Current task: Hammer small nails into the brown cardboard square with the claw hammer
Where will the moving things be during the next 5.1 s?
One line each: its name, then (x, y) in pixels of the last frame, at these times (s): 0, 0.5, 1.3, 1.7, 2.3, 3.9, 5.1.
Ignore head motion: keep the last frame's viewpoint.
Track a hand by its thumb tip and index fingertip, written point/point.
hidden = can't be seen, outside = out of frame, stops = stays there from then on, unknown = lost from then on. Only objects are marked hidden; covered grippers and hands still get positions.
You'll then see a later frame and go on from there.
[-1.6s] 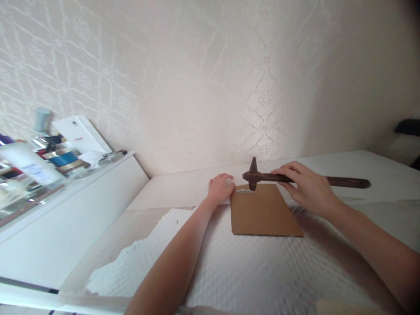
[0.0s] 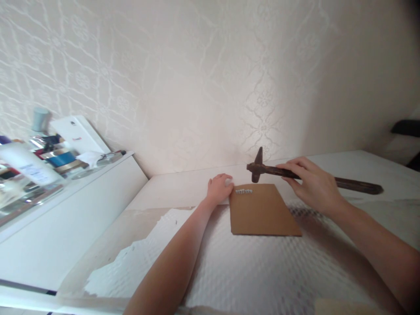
dark wooden-handled hammer: (306, 178) (317, 184) (312, 194) (318, 197) (318, 197) (318, 197) (392, 188)
brown cardboard square with nails: (261, 211) (261, 211) (261, 211) (258, 209) (274, 210) (406, 172) outside
left hand: (231, 184)/(232, 179) (231, 184)/(232, 179) (226, 181)/(229, 174) (217, 195)/(216, 187) (253, 216)/(252, 202) (229, 206)/(225, 196) (232, 206)/(227, 196)
right hand: (286, 176)/(276, 169) (291, 175)/(288, 167) (283, 180)/(280, 173) (277, 193)/(277, 186) (293, 207)/(291, 198) (353, 180)/(353, 170) (355, 190)/(349, 175)

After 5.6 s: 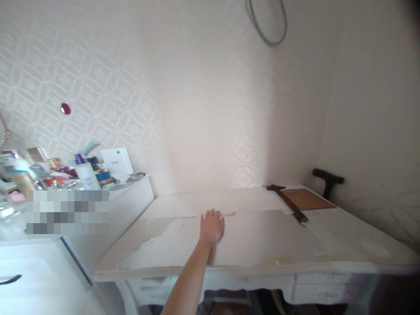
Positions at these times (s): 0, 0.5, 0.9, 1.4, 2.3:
left hand: (222, 218)/(219, 213) (221, 218)/(218, 214) (220, 218)/(218, 214) (220, 218)/(218, 214) (137, 210)/(137, 204)

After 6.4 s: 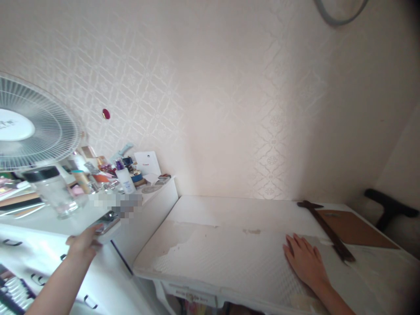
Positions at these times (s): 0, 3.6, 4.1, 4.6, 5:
right hand: (288, 247)/(288, 239) (289, 248)/(289, 239) (288, 247)/(289, 238) (286, 245)/(286, 236) (284, 242)/(281, 231)

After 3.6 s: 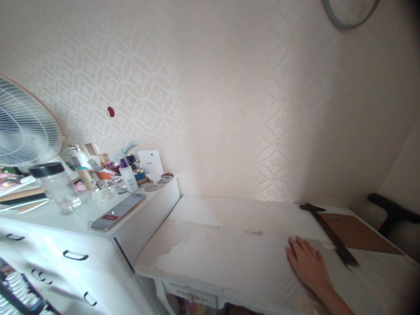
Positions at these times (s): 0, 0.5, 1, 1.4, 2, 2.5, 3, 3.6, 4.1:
right hand: (290, 250)/(291, 241) (290, 249)/(291, 241) (288, 247)/(288, 239) (286, 245)/(283, 233) (284, 242)/(282, 232) stops

